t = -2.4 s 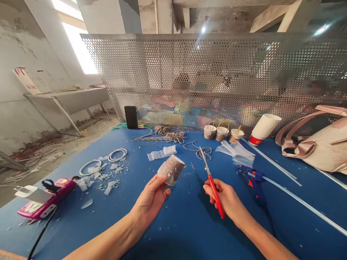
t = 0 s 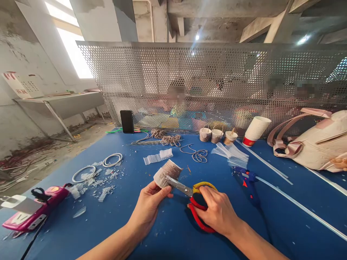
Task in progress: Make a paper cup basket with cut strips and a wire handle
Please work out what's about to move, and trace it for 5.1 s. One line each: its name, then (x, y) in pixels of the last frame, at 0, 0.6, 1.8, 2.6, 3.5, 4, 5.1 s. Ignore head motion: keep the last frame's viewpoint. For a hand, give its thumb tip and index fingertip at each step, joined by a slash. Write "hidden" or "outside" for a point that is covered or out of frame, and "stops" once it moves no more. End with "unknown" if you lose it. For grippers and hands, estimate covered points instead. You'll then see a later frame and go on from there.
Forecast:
twine-wrapped paper cup: (168, 175) (168, 175) (174, 179) (179, 182) (164, 172) stops
red and yellow scissors: (194, 196) (195, 197) (200, 181) (202, 183) (194, 194) (189, 199) (190, 198)
left hand: (174, 188)/(172, 182) (174, 188)/(174, 180) (168, 181)/(170, 178) (178, 188)/(180, 185) (166, 181)/(169, 179) stops
right hand: (191, 201)/(196, 193) (191, 203)/(196, 196) (196, 186)/(201, 186) (195, 190)/(199, 187) (197, 198)/(198, 191) (186, 205)/(191, 201) (186, 205)/(191, 198)

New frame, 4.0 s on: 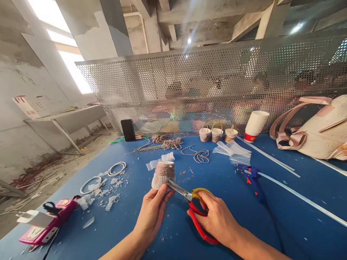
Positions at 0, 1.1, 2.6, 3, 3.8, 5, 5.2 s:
red and yellow scissors: (193, 201) (194, 200) (192, 201) (201, 195) (199, 197) (201, 194) (200, 195)
right hand: (191, 207)/(196, 203) (191, 207)/(195, 200) (185, 208)/(195, 207) (193, 194)/(205, 207) (195, 206)/(199, 197) (198, 200)/(202, 193) (199, 201)/(204, 193)

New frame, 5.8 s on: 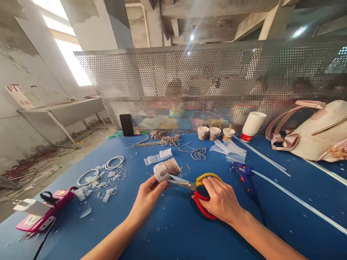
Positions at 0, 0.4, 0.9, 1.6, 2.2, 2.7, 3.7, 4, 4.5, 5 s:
twine-wrapped paper cup: (166, 170) (166, 171) (166, 171) (167, 172) (167, 172) (167, 172) (171, 185) (171, 180) (168, 176) (185, 174)
red and yellow scissors: (196, 188) (195, 189) (193, 189) (193, 190) (194, 192) (205, 179) (183, 212) (178, 223) (184, 238) (205, 176)
left hand: (169, 181)/(171, 173) (169, 182)/(170, 173) (168, 181)/(170, 172) (169, 182)/(172, 173) (171, 182)/(172, 175) (164, 177)/(167, 173) (177, 174)/(178, 181) (177, 175)/(176, 182) (173, 172)/(172, 179) (183, 174)/(184, 181)
right hand: (195, 193)/(200, 187) (195, 191)/(201, 187) (190, 195)/(196, 188) (191, 196)/(197, 189) (189, 201)/(200, 198) (198, 179)/(202, 191) (187, 215)/(178, 203) (185, 221)/(178, 214) (185, 230)/(190, 227) (195, 175)/(197, 178)

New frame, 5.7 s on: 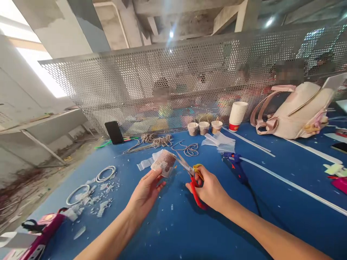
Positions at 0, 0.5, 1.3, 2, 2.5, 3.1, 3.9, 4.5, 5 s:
twine-wrapped paper cup: (164, 163) (161, 164) (160, 164) (160, 165) (160, 166) (164, 167) (178, 170) (166, 171) (163, 168)
red and yellow scissors: (193, 177) (186, 179) (189, 180) (189, 180) (189, 182) (193, 173) (201, 168) (193, 180) (197, 174)
left hand: (162, 169)/(163, 165) (162, 175)/(160, 168) (160, 175)/(158, 170) (162, 176)/(160, 172) (162, 177)/(161, 173) (167, 175)/(165, 174) (171, 181)/(176, 179) (166, 175)/(170, 174) (163, 176)/(163, 179)
right hand: (188, 184)/(194, 178) (185, 183)/(190, 179) (188, 183)/(192, 179) (187, 184)/(192, 181) (184, 188)/(193, 185) (188, 177)/(194, 181) (191, 172)/(193, 170) (189, 188)/(196, 187) (192, 181)/(197, 180)

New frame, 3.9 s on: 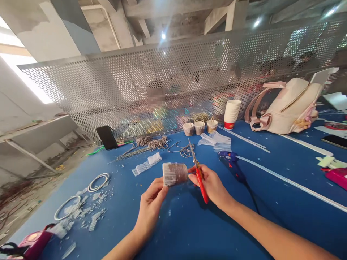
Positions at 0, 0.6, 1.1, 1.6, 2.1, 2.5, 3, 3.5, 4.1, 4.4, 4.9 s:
twine-wrapped paper cup: (175, 174) (162, 176) (159, 173) (154, 181) (151, 185) (159, 186) (158, 180) (152, 184) (158, 175) (159, 182) (168, 187)
red and yellow scissors: (197, 171) (190, 183) (194, 177) (195, 177) (198, 180) (198, 198) stops
left hand: (168, 187)/(173, 184) (162, 180)/(166, 179) (159, 181)/(160, 184) (155, 189)/(156, 182) (150, 172)/(152, 183) (166, 191)/(160, 189) (136, 174)/(146, 174) (157, 188)/(148, 165) (151, 182)/(150, 168) (159, 196)/(161, 194) (161, 201)/(160, 211)
right hand: (188, 175)/(190, 173) (186, 192)/(194, 190) (189, 184)/(195, 183) (196, 182)/(198, 181) (206, 184)/(207, 181) (170, 187)/(163, 175) (166, 185)/(164, 184) (156, 191)/(161, 194) (163, 177)/(170, 179) (162, 182)/(169, 184) (171, 184)/(176, 185)

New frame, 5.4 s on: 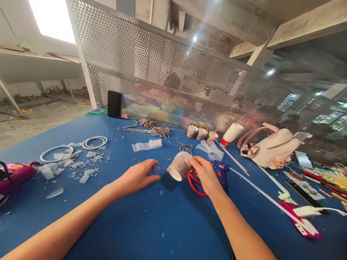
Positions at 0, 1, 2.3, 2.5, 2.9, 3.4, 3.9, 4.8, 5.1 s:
twine-wrapped paper cup: (180, 166) (178, 167) (182, 161) (178, 171) (173, 177) (166, 166) (161, 172) (155, 164) (157, 167)
left hand: (158, 174)/(158, 170) (165, 175)/(167, 175) (149, 169)/(154, 168) (148, 164)/(151, 163) (164, 170)/(169, 165) (158, 165)/(158, 167) (156, 164)/(152, 168) (150, 158)/(144, 164) (151, 161)/(145, 167)
right hand: (189, 158)/(188, 165) (186, 160)/(185, 168) (191, 158)/(190, 165) (184, 163)/(184, 164) (177, 172)/(173, 173) (184, 164)/(180, 163) (172, 189)/(167, 189) (191, 162)/(187, 172) (175, 169)/(173, 167)

